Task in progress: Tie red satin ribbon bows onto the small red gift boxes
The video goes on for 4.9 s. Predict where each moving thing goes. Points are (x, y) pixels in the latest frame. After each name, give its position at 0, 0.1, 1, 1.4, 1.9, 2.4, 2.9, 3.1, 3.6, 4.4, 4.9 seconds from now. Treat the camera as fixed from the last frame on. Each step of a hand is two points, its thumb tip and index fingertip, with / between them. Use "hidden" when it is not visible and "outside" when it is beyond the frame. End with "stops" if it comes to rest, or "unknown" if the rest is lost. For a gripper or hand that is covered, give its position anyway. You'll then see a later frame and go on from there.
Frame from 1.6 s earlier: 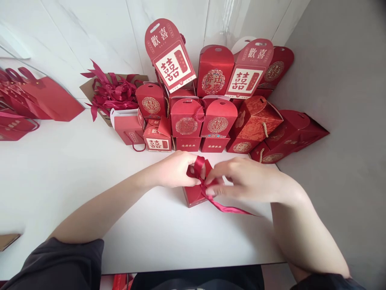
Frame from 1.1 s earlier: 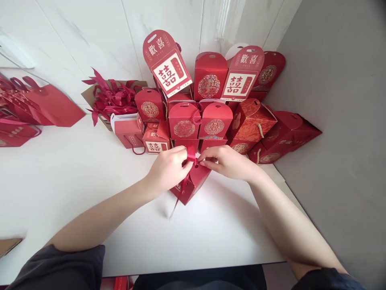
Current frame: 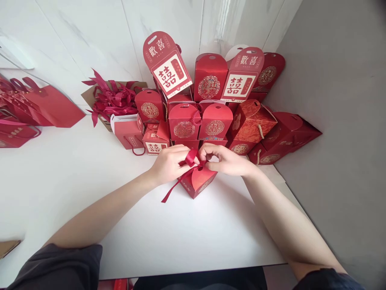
red satin ribbon: (192, 162) (192, 163) (200, 168) (199, 164) (199, 166) (197, 168) (197, 170) (199, 169) (200, 170) (195, 169) (196, 172)
left hand: (196, 162)/(197, 165) (196, 163)/(197, 166) (196, 167)/(197, 167) (199, 166)/(199, 167) (197, 167)/(197, 165) (195, 157)/(187, 168) (181, 171)/(170, 176) (182, 170)/(180, 152) (195, 174)/(180, 175) (194, 175)/(187, 171) (192, 171)/(174, 176)
right hand: (209, 166)/(207, 164) (209, 167)/(210, 165) (232, 156)/(232, 164) (204, 167)/(206, 173) (207, 170)/(211, 168) (205, 168)/(209, 173) (210, 169)/(218, 170) (209, 164)/(214, 167) (209, 167)/(206, 163) (207, 162)/(207, 160) (205, 164)/(220, 171)

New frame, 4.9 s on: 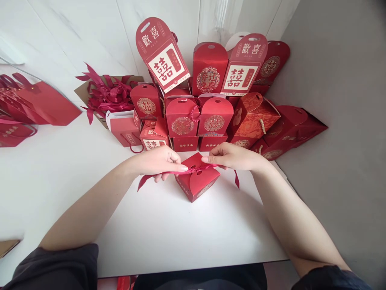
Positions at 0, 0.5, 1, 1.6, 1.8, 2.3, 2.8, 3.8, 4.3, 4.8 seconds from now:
red satin ribbon: (195, 170) (194, 171) (193, 170) (191, 166) (191, 167) (192, 170) (196, 168) (195, 160) (192, 166) (193, 165)
left hand: (190, 169)/(172, 175) (186, 174)/(173, 176) (180, 173)/(169, 172) (180, 168)/(171, 171) (178, 170)/(169, 174) (178, 175)/(181, 177) (193, 167)/(192, 169) (192, 169)/(196, 164) (193, 169)/(194, 168) (195, 170)/(190, 163)
right hand: (204, 161)/(220, 168) (207, 169)/(218, 171) (207, 171)/(216, 172) (204, 168)/(214, 169) (205, 167)/(215, 168) (204, 167)/(214, 169) (204, 168)/(214, 170) (205, 163)/(196, 162) (196, 168)/(186, 168) (194, 165)/(197, 165)

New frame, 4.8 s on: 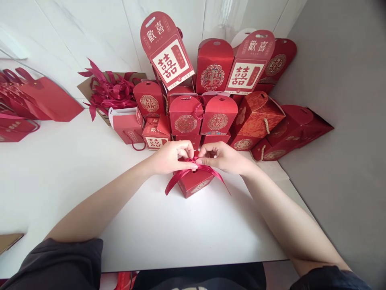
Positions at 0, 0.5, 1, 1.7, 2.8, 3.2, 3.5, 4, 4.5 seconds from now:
left hand: (197, 168)/(192, 161) (197, 169)/(191, 159) (196, 169)/(191, 162) (194, 166)/(184, 161) (194, 164)/(185, 161) (193, 162)/(185, 160) (195, 162)/(186, 160) (195, 168)/(193, 163) (189, 159)/(191, 165)

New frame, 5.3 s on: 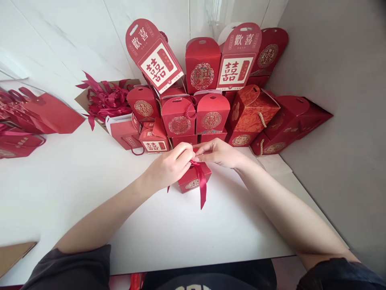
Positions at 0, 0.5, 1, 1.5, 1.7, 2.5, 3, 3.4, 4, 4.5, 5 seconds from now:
red satin ribbon: (197, 165) (198, 167) (195, 166) (196, 168) (195, 167) (191, 164) (192, 166) (193, 168) stops
left hand: (190, 159)/(192, 161) (190, 161)/(193, 163) (184, 157)/(179, 165) (188, 158)/(185, 165) (185, 161)/(182, 167) (175, 165)/(175, 166) (180, 175)/(188, 183) (177, 179)/(181, 191) (183, 168)/(184, 168) (182, 167)/(177, 176) (178, 167)/(176, 172)
right hand: (195, 161)/(192, 161) (196, 163)/(195, 164) (198, 163)/(198, 166) (198, 164)/(199, 167) (200, 164)/(204, 166) (206, 162)/(207, 162) (206, 157)/(203, 161) (201, 160)/(204, 163) (200, 165)/(208, 168) (199, 163)/(209, 169) (196, 161)/(203, 168)

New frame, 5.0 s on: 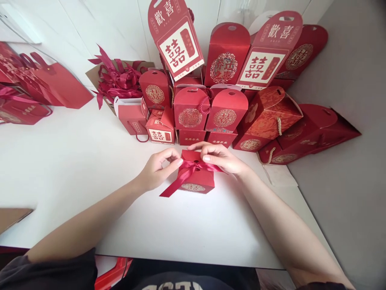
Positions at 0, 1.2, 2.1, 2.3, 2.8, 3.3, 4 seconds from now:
small red gift box: (196, 172) (195, 171) (199, 180) (199, 178) (188, 174) (192, 169) (195, 161)
red satin ribbon: (195, 166) (193, 169) (198, 176) (198, 175) (192, 174) (194, 166) (194, 158)
left hand: (182, 160)/(179, 165) (186, 179)/(176, 178) (191, 174)/(179, 185) (190, 173)/(177, 183) (186, 164)/(171, 171) (188, 166)/(172, 170) (195, 161)/(180, 163)
right hand: (202, 158)/(207, 165) (198, 158)/(207, 170) (207, 165)/(214, 178) (208, 162)/(215, 176) (203, 166)/(204, 178) (212, 167)/(215, 162) (194, 195)/(195, 199)

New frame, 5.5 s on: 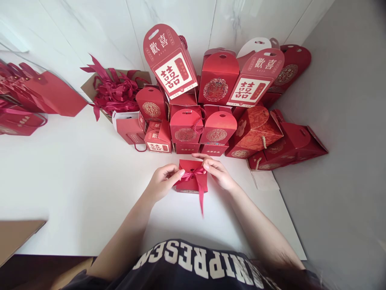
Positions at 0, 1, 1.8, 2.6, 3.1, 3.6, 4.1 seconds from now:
left hand: (185, 171)/(179, 181) (179, 177)/(177, 170) (179, 172)/(172, 179) (184, 178)/(177, 187) (184, 172)/(169, 182) (185, 169)/(178, 171) (176, 182)/(176, 178)
right hand: (204, 165)/(204, 174) (199, 171)/(201, 180) (200, 173)/(204, 180) (209, 164)/(214, 173) (215, 183)/(220, 194) (222, 191)/(216, 192) (201, 180)/(202, 180)

